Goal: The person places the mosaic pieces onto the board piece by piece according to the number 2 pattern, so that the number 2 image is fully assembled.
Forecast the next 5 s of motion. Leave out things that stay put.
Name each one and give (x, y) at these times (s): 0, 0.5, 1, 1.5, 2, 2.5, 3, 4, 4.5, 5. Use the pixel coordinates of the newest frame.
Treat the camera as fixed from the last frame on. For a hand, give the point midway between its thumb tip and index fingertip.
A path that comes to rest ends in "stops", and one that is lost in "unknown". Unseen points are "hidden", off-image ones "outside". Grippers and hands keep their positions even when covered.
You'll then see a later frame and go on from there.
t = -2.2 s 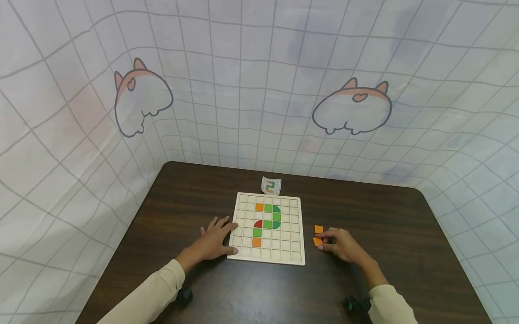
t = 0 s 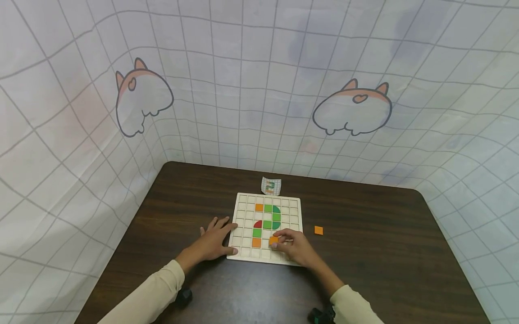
orange square mosaic tile: (319, 230) (319, 230) (319, 230) (319, 230) (319, 230) (319, 230) (319, 230) (319, 229) (314, 229) (294, 234)
right hand: (272, 239) (265, 240) (265, 241) (266, 239) (290, 230) (314, 225) (315, 226) (314, 226) (309, 228) (290, 232)

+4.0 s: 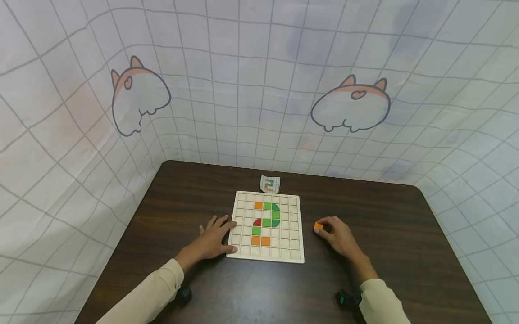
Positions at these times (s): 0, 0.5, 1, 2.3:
orange square mosaic tile: (319, 227) (313, 227) (293, 232) (276, 241)
right hand: (313, 224) (308, 226) (290, 230) (272, 239)

